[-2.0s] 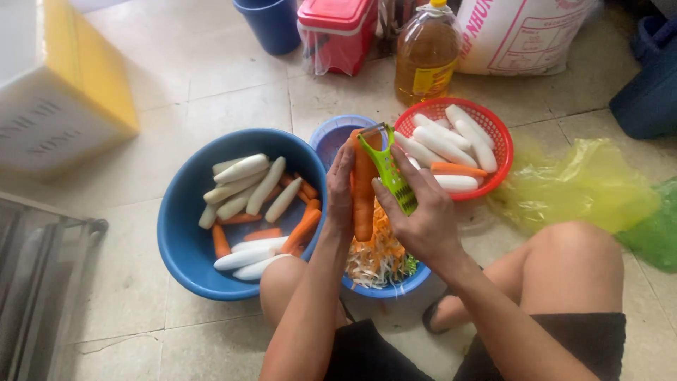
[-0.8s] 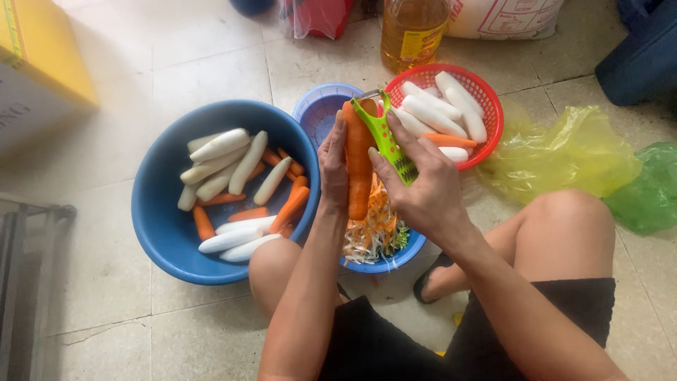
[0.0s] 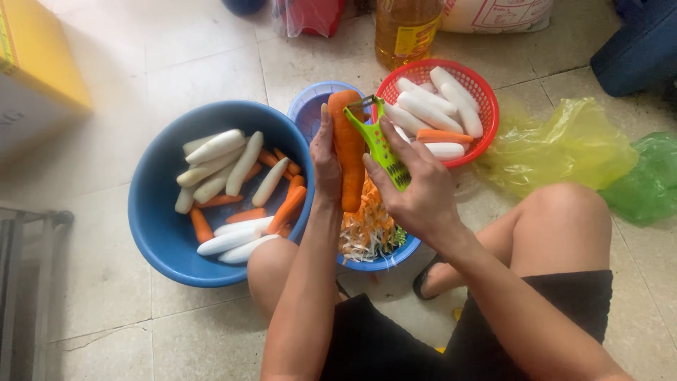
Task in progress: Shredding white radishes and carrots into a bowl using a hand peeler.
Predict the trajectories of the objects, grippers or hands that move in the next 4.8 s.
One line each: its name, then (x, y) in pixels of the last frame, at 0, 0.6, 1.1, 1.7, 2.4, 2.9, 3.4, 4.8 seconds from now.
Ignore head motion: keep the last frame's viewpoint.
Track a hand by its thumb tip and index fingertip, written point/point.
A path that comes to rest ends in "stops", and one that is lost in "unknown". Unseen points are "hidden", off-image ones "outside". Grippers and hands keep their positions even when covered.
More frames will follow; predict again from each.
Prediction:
green hand peeler: (380, 143) (377, 237) (379, 134) (380, 201) (367, 174) (371, 154) (367, 174) (378, 212)
large carrot: (349, 150) (310, 126) (354, 154) (321, 131) (339, 143) (344, 148) (338, 138) (316, 129)
left hand: (319, 113)/(353, 107) (274, 102)/(310, 89) (328, 119)/(357, 113) (279, 106)/(326, 96) (321, 113)/(341, 104) (310, 109)/(350, 107) (316, 106)/(339, 98) (271, 107)/(306, 86)
right hand: (371, 166)/(384, 118) (374, 258)/(377, 215) (367, 154)/(382, 106) (374, 221)/(382, 174) (362, 194)/(371, 143) (363, 175)/(376, 127) (361, 194)/(371, 146) (369, 233)/(375, 187)

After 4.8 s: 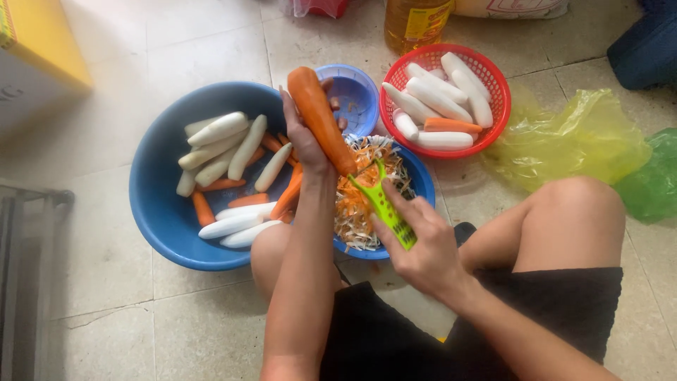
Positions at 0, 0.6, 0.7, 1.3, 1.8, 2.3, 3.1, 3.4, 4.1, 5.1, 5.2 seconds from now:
green hand peeler: (384, 206) (379, 123) (379, 123) (378, 174) (379, 127) (386, 180) (385, 221) (374, 149) (387, 222) (370, 186) (381, 221)
large carrot: (322, 120) (352, 143) (352, 141) (334, 129) (355, 142) (331, 125) (310, 116) (343, 138) (316, 116) (341, 132) (328, 127)
left hand: (276, 96)/(313, 75) (324, 104)/(348, 86) (326, 101)/(351, 86) (298, 94)/(336, 87) (329, 102)/(357, 92) (294, 88)/(329, 89) (268, 88)/(306, 77) (311, 97)/(346, 93) (277, 85)/(310, 76) (323, 94)/(346, 89) (298, 85)/(323, 76)
right hand: (375, 228)/(382, 180) (366, 148)/(383, 95) (367, 147)/(384, 96) (369, 193)/(380, 147) (365, 149)/(382, 98) (378, 198)/(389, 152) (380, 242)/(385, 197) (365, 168)/(379, 121) (382, 241)/(386, 199) (365, 203)/(375, 155) (375, 239)/(381, 196)

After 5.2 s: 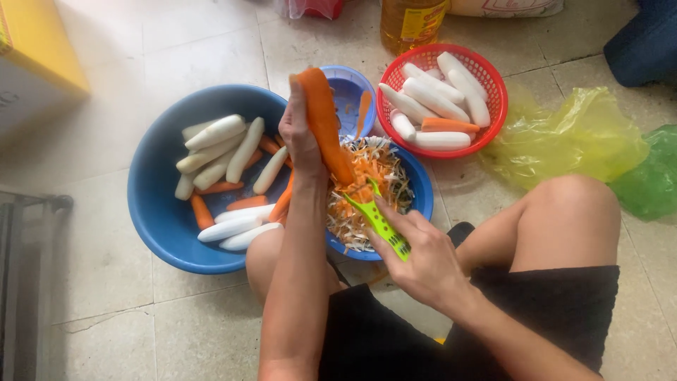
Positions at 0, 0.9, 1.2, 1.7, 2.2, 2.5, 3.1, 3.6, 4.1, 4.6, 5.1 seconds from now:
green hand peeler: (379, 220) (363, 186) (394, 211) (383, 139) (409, 199) (411, 199) (412, 197) (422, 200) (414, 199) (400, 199) (398, 178)
large carrot: (325, 126) (332, 129) (323, 126) (354, 145) (283, 121) (197, 170) (253, 232) (202, 268) stops
large blue plastic basin: (220, 179) (220, 179) (220, 179) (220, 179) (220, 179) (220, 179) (220, 179) (220, 179) (220, 179) (160, 143) (173, 164)
left hand: (294, 84)/(319, 74) (310, 91)/(335, 72) (280, 85)/(329, 86) (327, 97)/(360, 86) (237, 93)/(271, 81) (155, 142)/(194, 142) (240, 194)/(236, 205) (213, 161)/(213, 173) (228, 193)/(226, 195) (314, 220)/(302, 218) (286, 276)/(279, 260)
right hand: (373, 238)/(379, 195) (357, 210)/(364, 158) (387, 234)/(390, 188) (371, 161)/(391, 108) (402, 212)/(410, 181) (407, 211)/(415, 187) (408, 209)/(412, 185) (419, 216)/(421, 190) (414, 215)/(415, 188) (399, 214)/(400, 187) (397, 193)/(398, 167)

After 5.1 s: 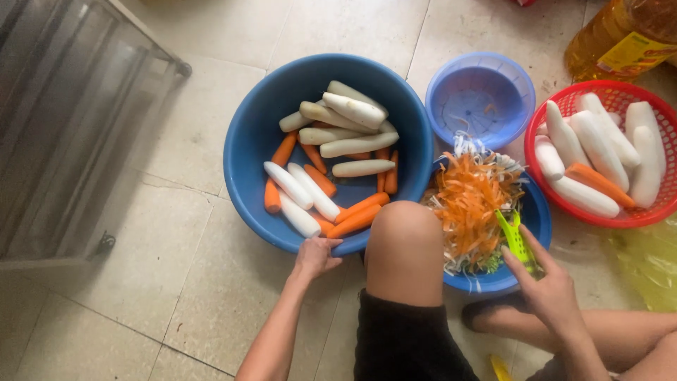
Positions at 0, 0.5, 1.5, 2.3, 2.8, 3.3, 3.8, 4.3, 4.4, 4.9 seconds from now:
green hand peeler: (516, 241) (509, 233) (541, 235) (643, 217) (533, 311) (660, 205) (537, 314) (660, 204) (652, 201) (546, 300)
long white radish: (360, 144) (360, 144) (436, 110) (553, 224) (519, 140) (557, 209) (524, 138) (554, 203) (554, 205) (517, 139)
large blue plastic basin: (328, 155) (395, 253) stops
left hand: (341, 260)/(340, 241) (349, 161)/(347, 182) (408, 51)/(444, 53) (554, 165)/(590, 161) (490, 90)/(537, 88) (559, 151)/(592, 138) (501, 86)/(542, 83) (555, 148)/(584, 126) (559, 154)/(583, 125) (487, 88)/(535, 90)
right hand: (507, 257)/(522, 228) (500, 246)/(513, 219) (524, 257)/(553, 222) (605, 235)/outside (506, 331)/(543, 288) (611, 226)/outside (516, 330)/(552, 290) (616, 224)/outside (612, 220)/outside (520, 317)/(561, 275)

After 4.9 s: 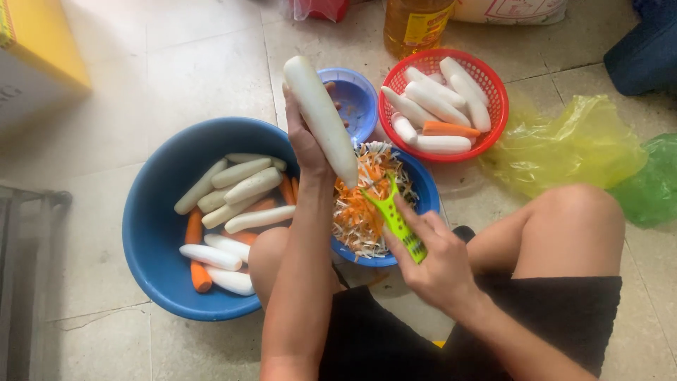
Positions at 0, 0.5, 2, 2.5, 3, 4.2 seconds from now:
green hand peeler: (395, 219) (392, 120) (391, 220) (390, 118) (383, 237) (396, 212)
long white radish: (322, 120) (364, 151) (322, 120) (361, 148) (316, 120) (319, 115)
left hand: (286, 95)/(323, 84) (344, 116)/(364, 103) (286, 94)/(319, 82) (342, 116)/(361, 99) (284, 91)/(308, 77) (284, 91)/(311, 76)
right hand: (386, 240)/(394, 196) (381, 143)/(399, 95) (385, 242)/(391, 198) (377, 143)/(397, 94) (381, 260)/(384, 216) (389, 235)/(396, 191)

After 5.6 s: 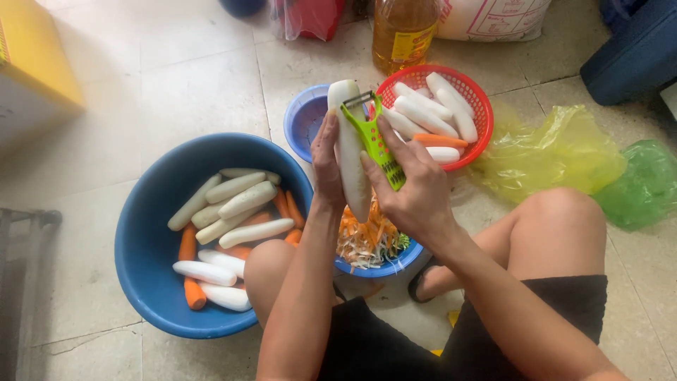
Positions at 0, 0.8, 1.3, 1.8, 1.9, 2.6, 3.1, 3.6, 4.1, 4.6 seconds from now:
green hand peeler: (376, 141) (382, 207) (377, 124) (381, 235) (387, 212) (377, 128) (381, 207) (375, 127) (384, 233) (373, 130)
long white radish: (351, 149) (314, 125) (352, 154) (308, 124) (319, 129) (353, 156) (317, 134) (349, 156) (305, 126) (349, 159)
left hand: (328, 118)/(350, 105) (280, 101)/(316, 91) (332, 119)/(353, 106) (277, 96)/(311, 89) (287, 99)/(318, 96) (337, 122)/(354, 107) (283, 105)/(316, 96) (328, 123)/(351, 113) (270, 103)/(297, 93) (326, 123)/(347, 109)
right hand: (366, 163)/(381, 116) (376, 230)/(384, 183) (366, 147)/(384, 100) (376, 259)/(379, 214) (380, 234)/(387, 189) (366, 152)/(382, 104) (377, 228)/(385, 182) (365, 150)/(381, 101) (380, 256)/(383, 212) (364, 154)/(380, 106)

